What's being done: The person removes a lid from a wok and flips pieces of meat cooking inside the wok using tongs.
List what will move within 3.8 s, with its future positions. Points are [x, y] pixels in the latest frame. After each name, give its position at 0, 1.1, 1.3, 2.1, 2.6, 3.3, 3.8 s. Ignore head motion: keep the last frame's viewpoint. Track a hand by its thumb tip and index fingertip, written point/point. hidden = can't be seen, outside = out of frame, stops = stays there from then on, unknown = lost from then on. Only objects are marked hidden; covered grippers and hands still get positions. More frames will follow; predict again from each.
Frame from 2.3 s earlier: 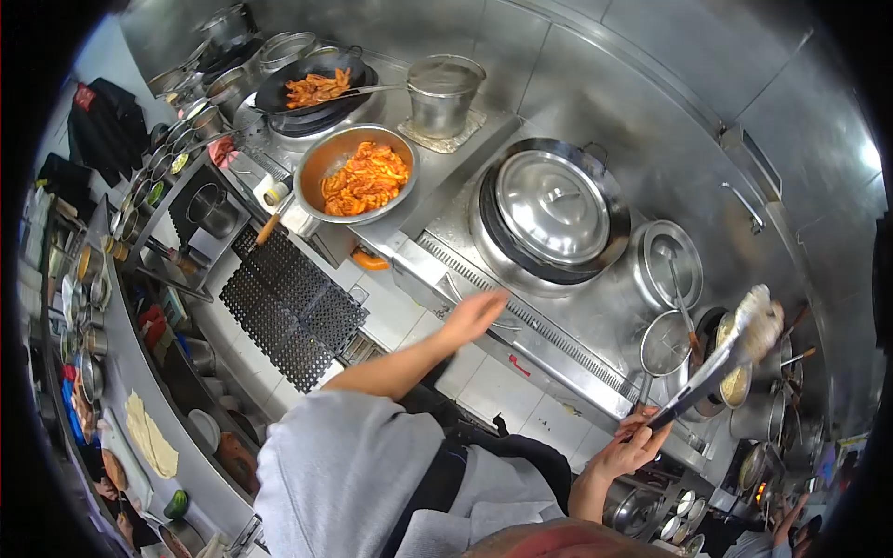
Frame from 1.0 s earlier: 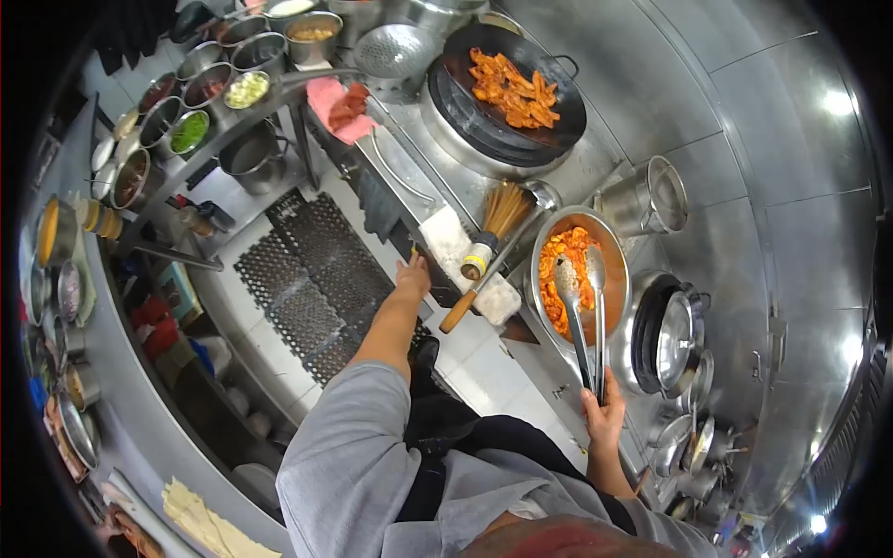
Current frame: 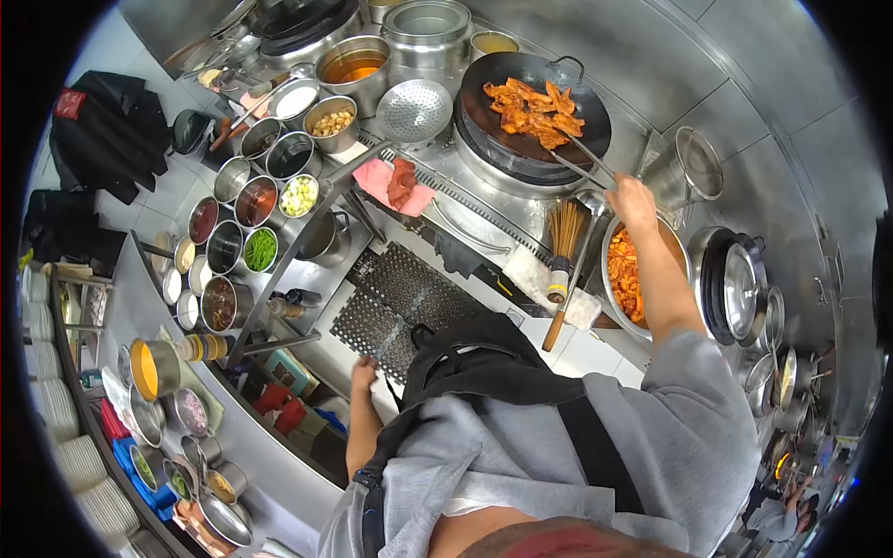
metal tongs: [586, 162] [555, 102] [558, 73] [587, 109] [572, 125] [555, 135] [584, 123]
left hand: [374, 360]/[371, 355] [358, 364]/[356, 359] [371, 376]/[370, 373] [373, 346]/[368, 339] [377, 382]/[377, 379] [377, 354]/[377, 354] [379, 352]/[380, 355]
right hand: [608, 193]/[619, 185] [577, 125]/[584, 121] [574, 89]/[586, 92] [603, 127]/[609, 125] [596, 147]/[597, 136] [579, 154]/[583, 151] [610, 135]/[611, 138]

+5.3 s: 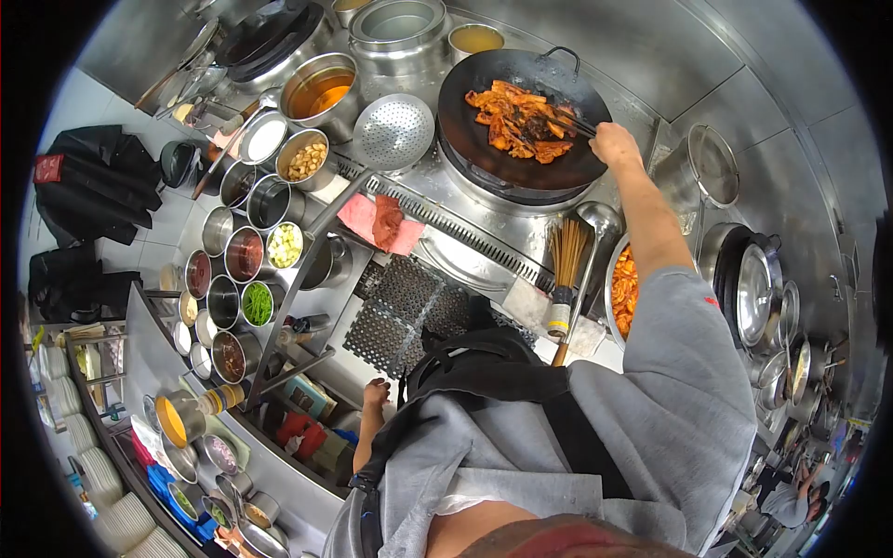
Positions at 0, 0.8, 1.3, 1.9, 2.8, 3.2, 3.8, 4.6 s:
metal tongs: [572, 124] [581, 141] [561, 146] [561, 150] [536, 154] [477, 239] [523, 261] [535, 159]
left hand: [389, 383]/[384, 376] [387, 386]/[384, 379] [389, 385]/[385, 377] [385, 388]/[382, 381] [389, 382]/[385, 376] [372, 408]/[369, 402] [377, 417]/[375, 413] [376, 330]/[373, 327]
right hand: [594, 142]/[601, 138] [605, 164]/[616, 158] [584, 168]/[592, 161] [591, 181]/[599, 169] [568, 197]/[575, 181] [489, 250]/[504, 241] [538, 283]/[552, 275] [564, 188]/[571, 178]

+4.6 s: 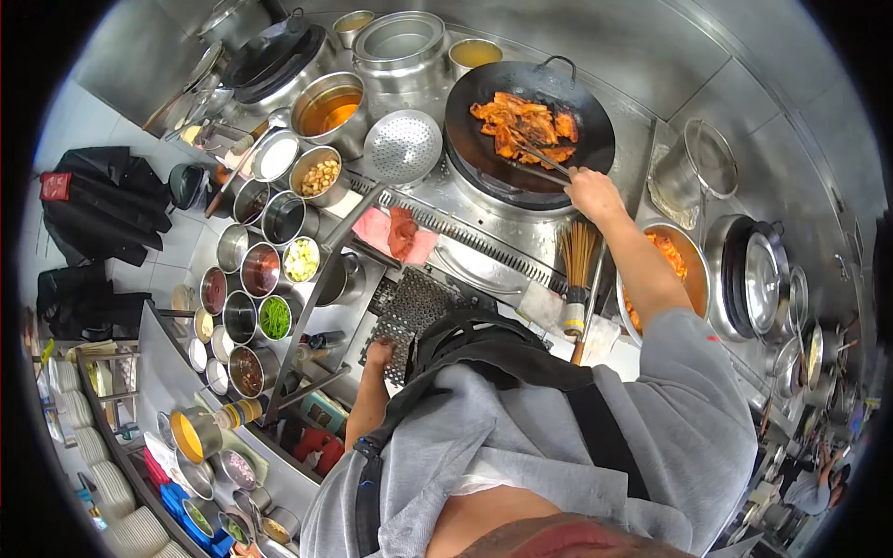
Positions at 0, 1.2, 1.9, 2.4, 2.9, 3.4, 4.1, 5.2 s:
metal tongs: [541, 163] [590, 114] [565, 146] [564, 116] [568, 124] [553, 128] [543, 128] [554, 96]
left hand: [394, 342]/[390, 339] [391, 360]/[390, 359] [390, 355]/[387, 353] [383, 367]/[380, 361] [382, 358]/[383, 355] [386, 362]/[383, 359] [389, 359]/[387, 355] [383, 369]/[381, 362]
right hand: [571, 189]/[577, 179] [603, 139]/[614, 138] [589, 168]/[596, 161] [579, 125]/[585, 123] [586, 144]/[595, 140] [572, 150]/[579, 147] [562, 145]/[569, 136] [573, 113]/[577, 110]

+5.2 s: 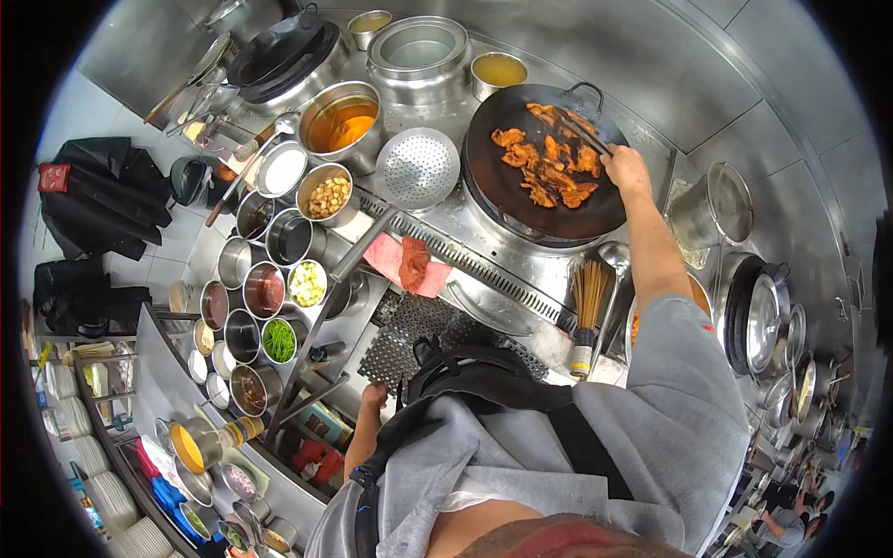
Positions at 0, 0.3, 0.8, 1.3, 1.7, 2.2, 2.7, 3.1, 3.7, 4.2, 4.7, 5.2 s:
metal tongs: [586, 135] [575, 131] [583, 140] [596, 143] [585, 167] [604, 187] [605, 283] [569, 324] [543, 346] [567, 313] [559, 311] [556, 301]
left hand: [387, 392]/[385, 385] [390, 389]/[389, 384] [390, 391]/[387, 382] [390, 380]/[387, 376] [392, 382]/[391, 377] [383, 385]/[382, 376] [362, 376]/[362, 373] [357, 380]/[356, 373] [354, 398]/[352, 394] [380, 343]/[379, 335] [386, 351]/[385, 352] [387, 322]/[386, 317]
right hand: [605, 157]/[609, 152] [593, 153]/[599, 148] [599, 161]/[608, 156] [613, 170]/[620, 161] [605, 189]/[611, 182] [623, 216]/[631, 202] [614, 339]/[630, 323] [573, 362]/[578, 364] [543, 381]/[570, 361] [572, 350]/[585, 344] [562, 338]/[580, 332] [555, 334]/[580, 327]

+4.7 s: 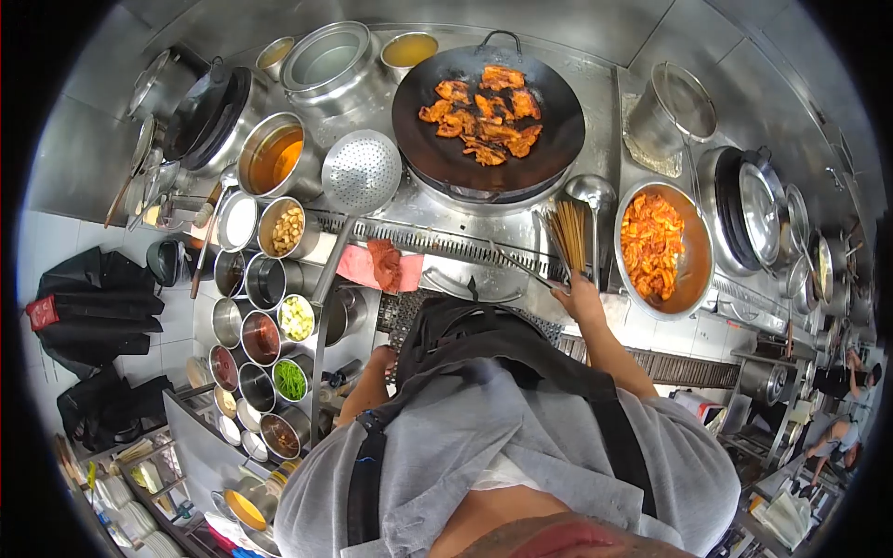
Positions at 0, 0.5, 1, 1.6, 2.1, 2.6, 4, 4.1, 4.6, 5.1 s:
metal tongs: [541, 264] [535, 255] [581, 261] [509, 140] [514, 142] [496, 112] [566, 124] [568, 117] [530, 130] [539, 147]
batch of seared orange meat slices: [484, 116] [484, 116] [484, 116] [482, 115] [477, 114] [479, 113] [472, 113] [472, 113] [473, 113] [464, 116]
left hand: [393, 355]/[392, 356] [384, 328]/[383, 323] [371, 361]/[370, 360] [363, 374]/[359, 373] [368, 345]/[371, 345] [355, 378]/[351, 371] [356, 357]/[356, 355] [357, 354]/[358, 352] [361, 356]/[361, 354] [362, 365]/[361, 354]
right hand: [553, 289]/[570, 277] [544, 287]/[569, 273] [589, 310]/[614, 294] [534, 162]/[543, 156] [545, 165]/[554, 153] [527, 127]/[530, 130] [587, 153]/[601, 142] [591, 147]/[602, 139] [551, 149]/[560, 141] [571, 170]/[581, 156]

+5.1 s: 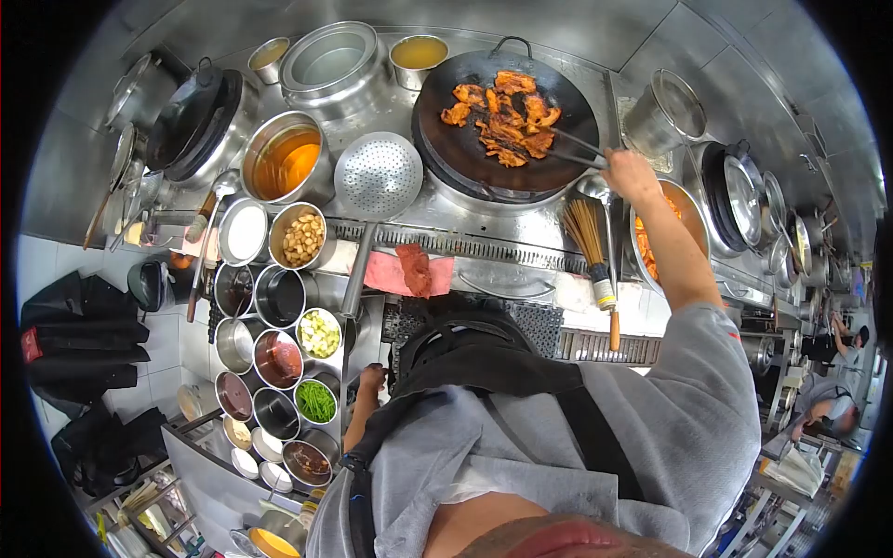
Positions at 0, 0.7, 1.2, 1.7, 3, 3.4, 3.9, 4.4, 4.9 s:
metal tongs: [573, 149] [593, 118] [599, 90] [548, 119] [540, 122] [498, 125] [521, 121] [539, 123] [535, 105]
left hand: [385, 377]/[383, 366] [383, 369]/[377, 371] [400, 359]/[396, 357] [406, 354]/[401, 353] [389, 371]/[385, 365] stops
right hand: [604, 171]/[611, 158] [619, 143]/[625, 142] [622, 119]/[628, 110] [572, 143]/[576, 136] [563, 147]/[569, 139] [533, 146]/[536, 134] [544, 142]/[549, 132] [562, 146]/[571, 139] [560, 128]/[567, 118]

